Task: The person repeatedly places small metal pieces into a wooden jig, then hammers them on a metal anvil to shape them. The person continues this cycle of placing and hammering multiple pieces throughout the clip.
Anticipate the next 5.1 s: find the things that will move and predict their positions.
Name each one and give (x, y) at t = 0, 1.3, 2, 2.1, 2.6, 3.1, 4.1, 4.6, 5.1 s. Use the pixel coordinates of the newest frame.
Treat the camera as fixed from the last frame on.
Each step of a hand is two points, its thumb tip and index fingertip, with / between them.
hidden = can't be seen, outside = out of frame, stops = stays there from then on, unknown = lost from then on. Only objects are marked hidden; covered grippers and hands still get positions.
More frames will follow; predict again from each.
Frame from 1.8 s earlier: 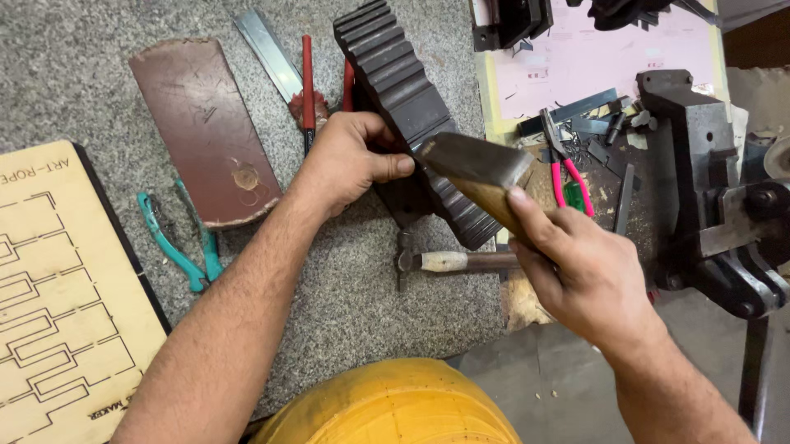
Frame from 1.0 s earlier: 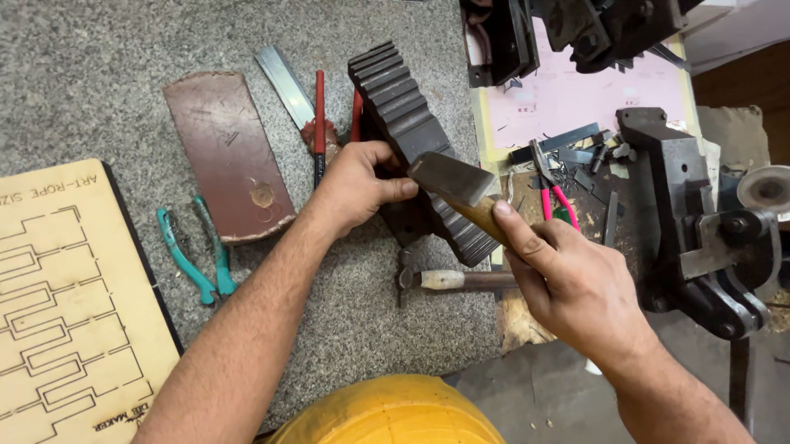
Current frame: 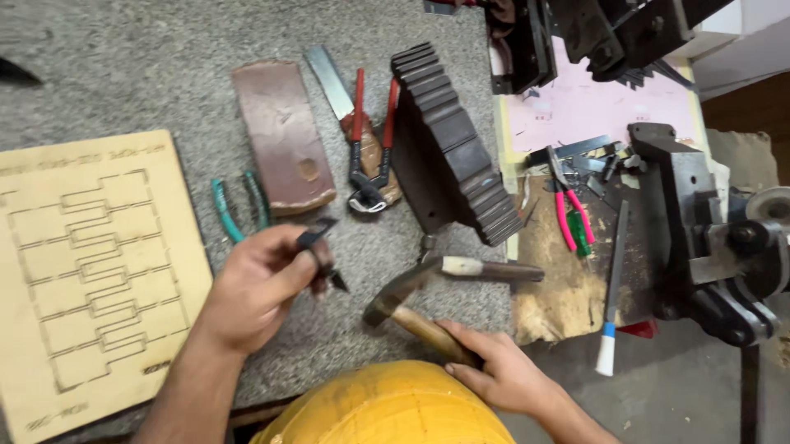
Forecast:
wooden-handled cross-peen hammer: (413, 323) (387, 299) stops
bent notched steel strip: (321, 253) (70, 395) (87, 367) (86, 367) (83, 368) (76, 370) (87, 371) (91, 378) (71, 392)
left hand: (314, 260)/(321, 256) (117, 403)/(88, 358) (118, 390)/(101, 349) (117, 390)/(101, 349) (116, 392)/(100, 350) (117, 396)/(97, 345) (116, 390)/(103, 359) (122, 399)/(107, 358) (122, 403)/(103, 348)
right hand: (452, 370)/(441, 317) (183, 362)/(168, 350) (185, 353)/(168, 342) (184, 356)/(169, 339) (186, 356)/(171, 348) (188, 354)/(171, 349) (183, 358)/(173, 351) (188, 361)/(178, 354) (187, 364)/(175, 354)

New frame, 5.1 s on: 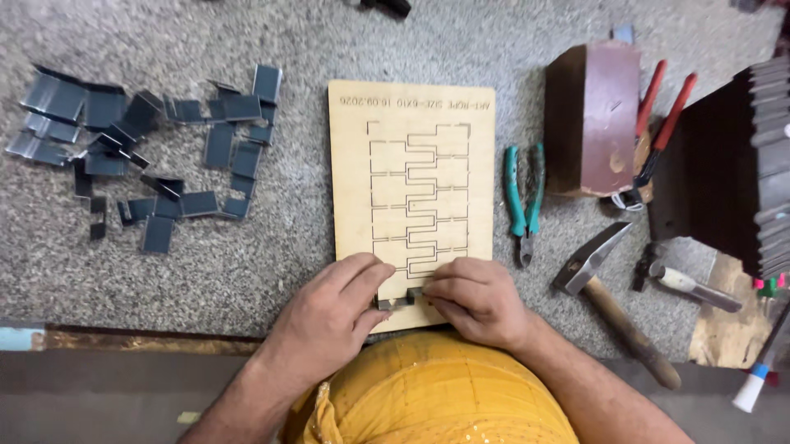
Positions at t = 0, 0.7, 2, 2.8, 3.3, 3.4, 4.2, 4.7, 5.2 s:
bent notched steel strip: (397, 300) (404, 75) (360, 14) hidden hidden hidden hidden hidden hidden
bent notched steel strip: (168, 207) (168, 207) (96, 354) (402, 315) (399, 308) stops
left hand: (388, 316)/(389, 265) (313, 324)/(300, 289) (104, 332)/(82, 352) (366, 339)/(355, 309) (389, 325)/(383, 279) (387, 323)/(383, 281) stops
right hand: (432, 299)/(430, 288) (412, 63)/(418, 25) (387, 260)/(387, 249) (433, 308)/(428, 289) (431, 306)/(422, 292) (432, 307)/(422, 296) (433, 306)/(425, 293) stops

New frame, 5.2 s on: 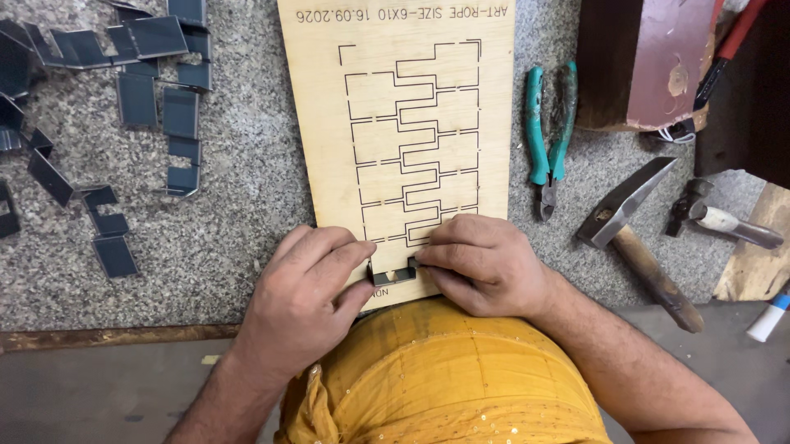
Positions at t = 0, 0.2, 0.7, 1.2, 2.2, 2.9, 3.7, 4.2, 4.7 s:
wooden-handled cross-peen hammer: (636, 250) (636, 250) (636, 250) (636, 250) (636, 250) (600, 271) outside outside outside
bent notched steel strip: (394, 275) (395, 275) (435, 289) (555, 344) (721, 354) outside outside outside outside
left hand: (371, 288)/(371, 246) (370, 290)/(370, 248) (411, 336)/(399, 267) (539, 359)/(543, 297) (707, 377)/(675, 293) outside outside outside outside
right hand: (429, 270)/(421, 256) (428, 271)/(422, 258) (470, 279)/(471, 272) (587, 364)/(585, 334) (708, 388)/(726, 384) (642, 316)/(654, 295) outside (784, 382)/outside (783, 375)/outside

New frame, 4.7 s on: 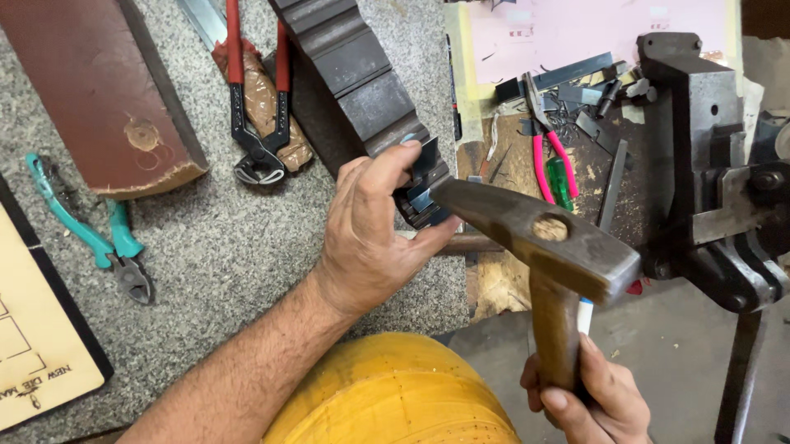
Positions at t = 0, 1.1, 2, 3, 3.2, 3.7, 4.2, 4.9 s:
wooden-handled cross-peen hammer: (554, 302) (515, 297) (332, 294) (303, 295) stops
bent notched steel strip: (423, 187) (415, 179) (67, 403) outside outside outside outside outside
left hand: (452, 218)/(408, 149) (454, 225)/(405, 148) outside/(55, 316) outside outside outside outside outside
right hand: (547, 386)/(560, 324) (535, 390)/(562, 330) (414, 344)/(380, 322) outside outside outside outside outside

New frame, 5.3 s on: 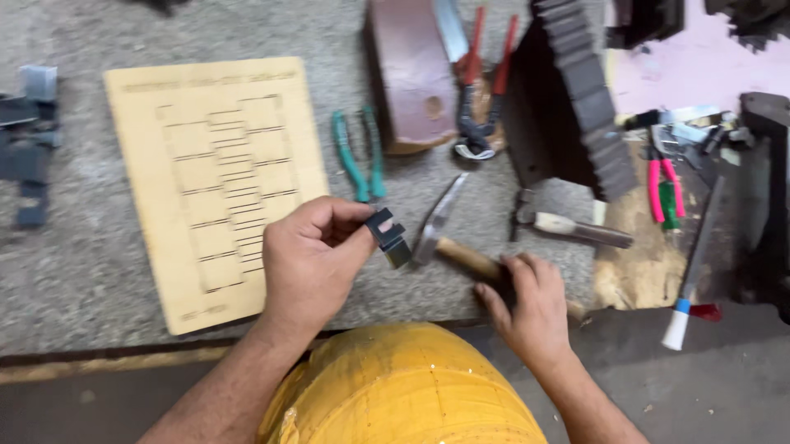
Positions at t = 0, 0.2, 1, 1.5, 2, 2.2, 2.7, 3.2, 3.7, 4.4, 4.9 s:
wooden-handled cross-peen hammer: (467, 259) (459, 271) (684, 303) (668, 289) (688, 313) (653, 298) (683, 311) (639, 320) (447, 265) (509, 260) (509, 260)
bent notched steel strip: (389, 237) (446, 213) (630, 185) (633, 183) (630, 186) (633, 186) (629, 187) (575, 193) (267, 273) (250, 297) (249, 289)
left hand: (375, 226)/(373, 218) (426, 196)/(431, 180) (615, 172)/(619, 162) (614, 173)/(620, 163) (613, 173)/(616, 165) (615, 175)/(618, 167) (608, 176)/(611, 168) (561, 175)/(563, 158) (240, 261)/(233, 271) (237, 313)/(210, 261) (228, 306)/(216, 268)
right hand: (481, 289)/(499, 259) (508, 314)/(522, 290) (673, 367)/(687, 315) (682, 359)/(727, 309) (675, 363)/(685, 324) (674, 363)/(709, 316) (678, 360)/(701, 316) (665, 357)/(717, 325) (518, 305)/(516, 274) (289, 284)/(287, 272) (293, 277)/(286, 267)

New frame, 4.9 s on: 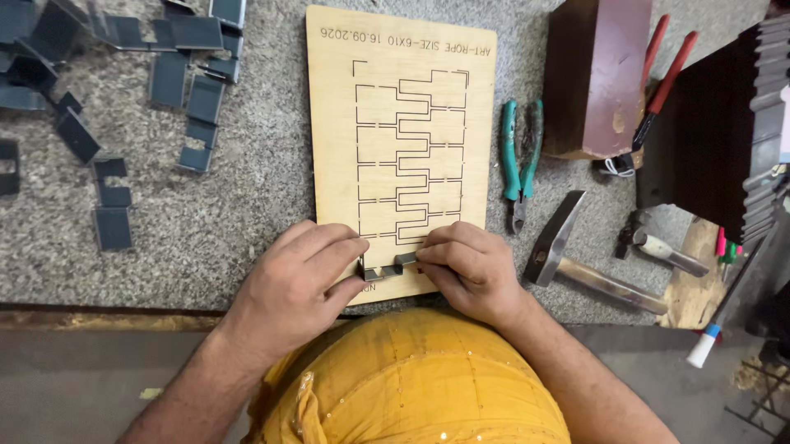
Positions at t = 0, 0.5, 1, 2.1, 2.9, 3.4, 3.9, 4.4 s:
wooden-handled cross-peen hammer: (588, 276) (588, 276) (588, 276) (529, 279) (707, 296) (681, 317) (680, 324) (692, 341)
bent notched steel strip: (385, 270) (386, 263) (384, 262) (562, 302) (683, 263) (732, 245) (716, 242) (715, 244)
left hand: (364, 284)/(366, 245) (360, 273)/(369, 237) (360, 272)/(369, 237) (558, 319)/(570, 292) (685, 281)/(684, 250) (727, 262)/(742, 229) (715, 260)/(719, 228) (716, 259)/(720, 229)
right hand: (421, 264)/(425, 255) (421, 259)/(423, 252) (420, 256)/(423, 244) (600, 326)/(623, 297) (717, 388)/(719, 353) (711, 403)/(726, 359) (718, 401)/(775, 367) (717, 407)/(748, 378)

